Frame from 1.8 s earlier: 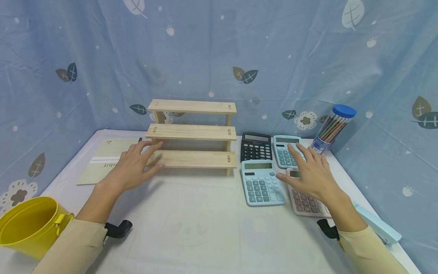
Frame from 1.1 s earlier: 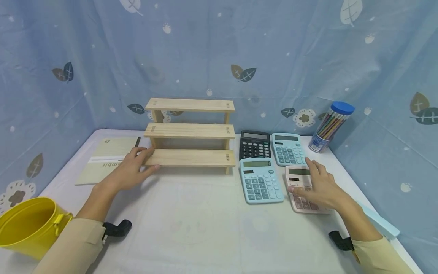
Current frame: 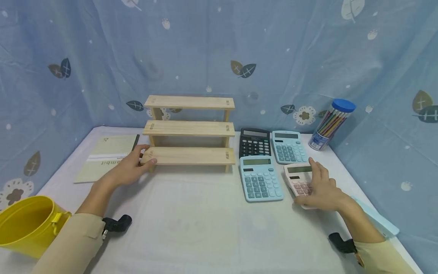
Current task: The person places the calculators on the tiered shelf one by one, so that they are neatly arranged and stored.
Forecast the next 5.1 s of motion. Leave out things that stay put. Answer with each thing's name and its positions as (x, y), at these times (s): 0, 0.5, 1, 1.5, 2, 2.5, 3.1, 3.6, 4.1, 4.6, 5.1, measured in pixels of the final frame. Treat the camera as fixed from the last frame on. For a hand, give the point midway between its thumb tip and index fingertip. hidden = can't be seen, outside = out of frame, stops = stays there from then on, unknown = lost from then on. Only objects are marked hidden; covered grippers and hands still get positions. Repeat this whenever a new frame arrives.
pink calculator: (305, 185) (305, 171) (292, 153) (270, 136) (249, 118) (228, 106) (207, 100) (196, 97) (189, 96) (183, 95) (174, 96)
right hand: (304, 180) (307, 167) (294, 150) (272, 134) (250, 115) (228, 104) (206, 98) (192, 99) (181, 101) (177, 101) (168, 100)

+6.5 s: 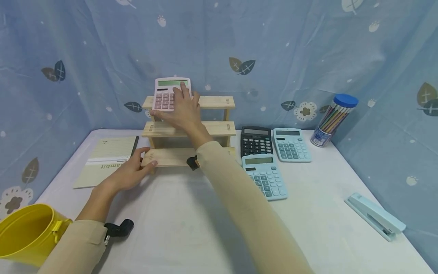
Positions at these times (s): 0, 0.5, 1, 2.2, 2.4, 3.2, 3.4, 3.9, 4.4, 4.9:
light blue calculator: (264, 177) (264, 177) (264, 177) (264, 177) (264, 177) (263, 177) (263, 177) (266, 174) (272, 172) (276, 164)
right hand: (163, 98) (173, 106) (199, 122) (244, 154) (250, 161) (254, 175) (251, 177) (257, 176) (273, 173) (278, 165)

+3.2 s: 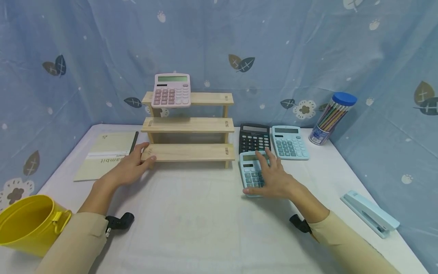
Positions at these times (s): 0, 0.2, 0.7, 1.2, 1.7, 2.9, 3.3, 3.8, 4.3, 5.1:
light blue calculator: (260, 174) (260, 174) (263, 171) (269, 168) (273, 160) (236, 107) (221, 92) (218, 90) (215, 92) (208, 91)
right hand: (251, 172) (249, 174) (255, 173) (270, 170) (275, 162) (237, 107) (222, 91) (217, 89) (212, 95) (207, 96)

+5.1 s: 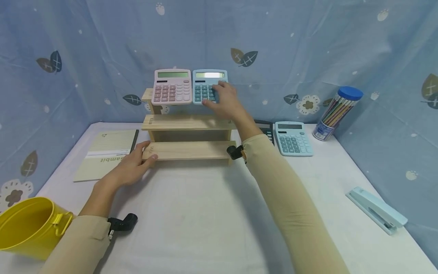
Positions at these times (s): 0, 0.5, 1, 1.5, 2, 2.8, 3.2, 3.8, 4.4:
right hand: (208, 92) (207, 91) (215, 92) (235, 106) (250, 121) (269, 128) (274, 128) (277, 130) (280, 131)

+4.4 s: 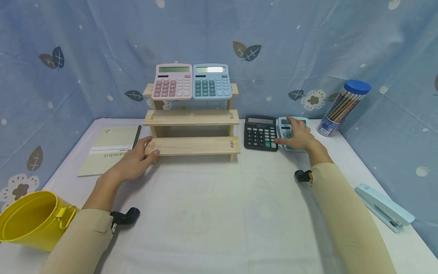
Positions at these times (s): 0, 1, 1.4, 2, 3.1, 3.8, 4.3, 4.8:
light blue calculator: (295, 134) (294, 133) (293, 131) (288, 126) (258, 122) (232, 124) (211, 127) (200, 124)
right hand: (283, 128) (291, 130) (292, 127) (289, 122) (259, 120) (232, 123) (212, 125) (200, 123)

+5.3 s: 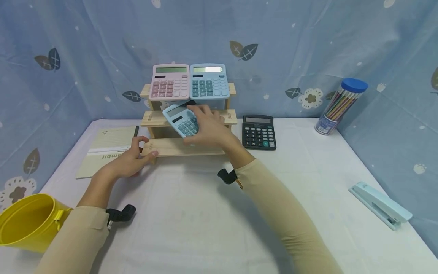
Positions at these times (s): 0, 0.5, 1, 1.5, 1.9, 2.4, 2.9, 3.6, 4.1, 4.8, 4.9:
light blue calculator: (185, 120) (178, 119) (175, 118) (171, 117) (169, 115) stops
right hand: (185, 123) (176, 120) (177, 123) (175, 116) (171, 116) (169, 115) (171, 118) (192, 125) (215, 133) (248, 129) (250, 129)

